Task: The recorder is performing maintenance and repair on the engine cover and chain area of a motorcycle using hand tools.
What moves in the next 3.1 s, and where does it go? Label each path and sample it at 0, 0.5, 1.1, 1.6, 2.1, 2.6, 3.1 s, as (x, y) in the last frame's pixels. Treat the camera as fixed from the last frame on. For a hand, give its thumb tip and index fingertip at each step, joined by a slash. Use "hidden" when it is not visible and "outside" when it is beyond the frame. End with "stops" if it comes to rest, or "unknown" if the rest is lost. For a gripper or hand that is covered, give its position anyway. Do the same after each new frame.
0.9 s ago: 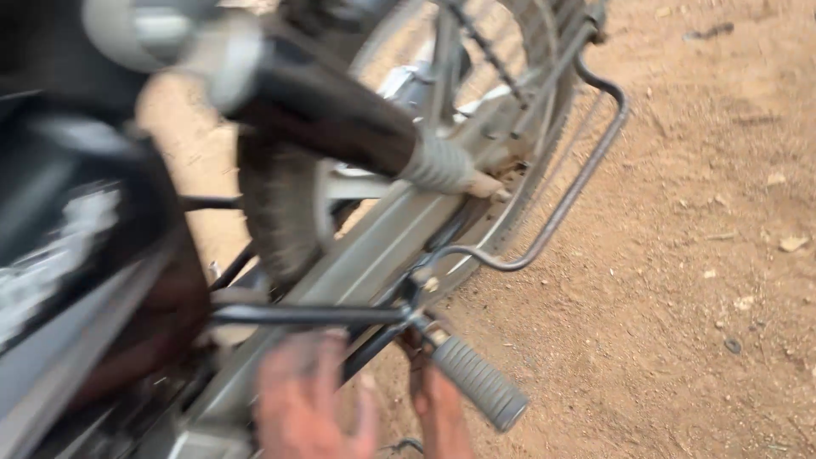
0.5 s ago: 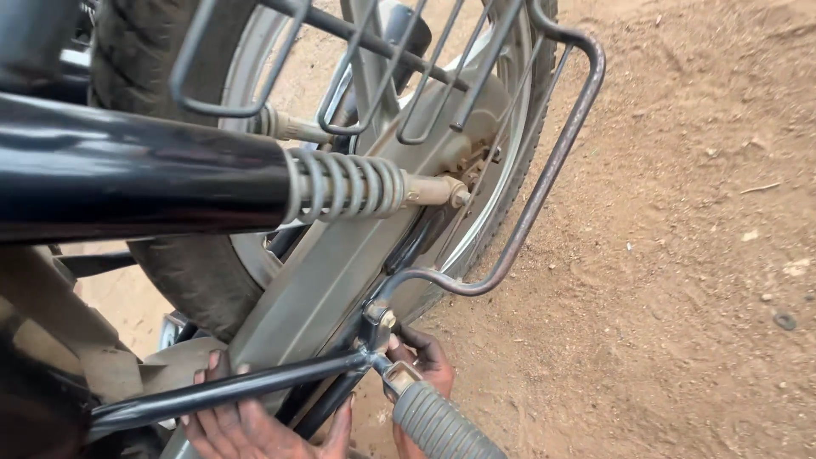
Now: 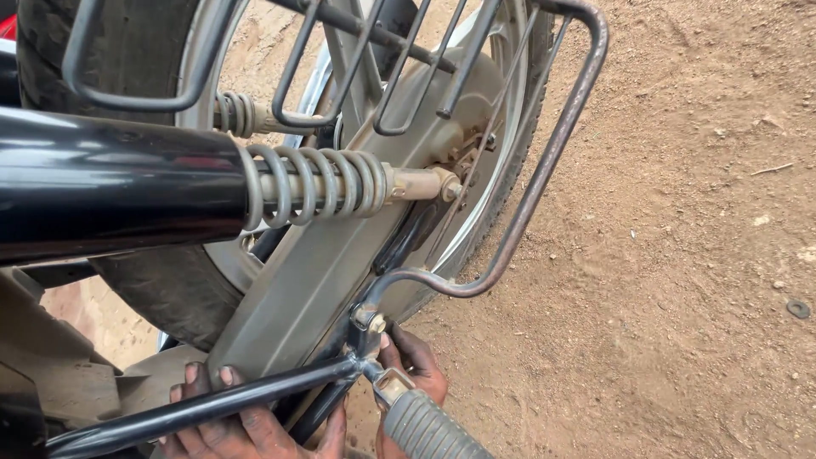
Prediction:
right hand: (384, 341)/(391, 328) (386, 332)/(390, 319) (393, 327)/(375, 310) (395, 329)/(384, 327) (394, 327)/(376, 315) (396, 326)/(375, 317) (394, 330)/(377, 324)

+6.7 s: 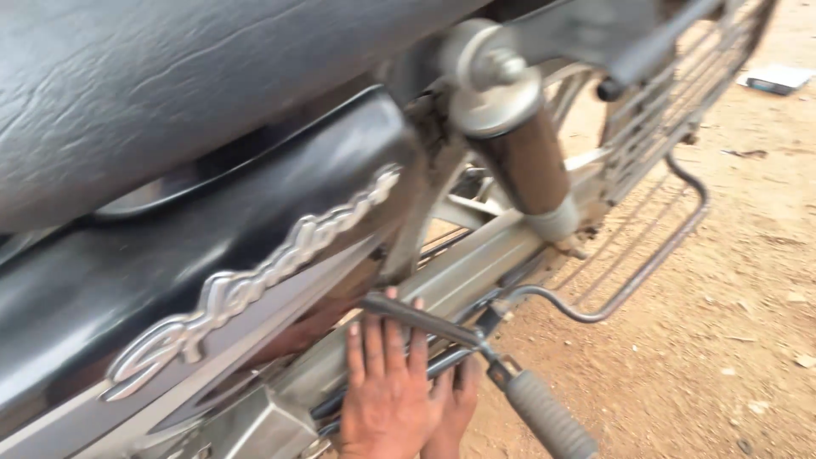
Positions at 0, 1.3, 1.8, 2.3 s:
left hand: (454, 374)/(417, 305) (474, 380)/(437, 306) outside outside
right hand: (429, 441)/(445, 418) (494, 403)/(508, 388) outside outside

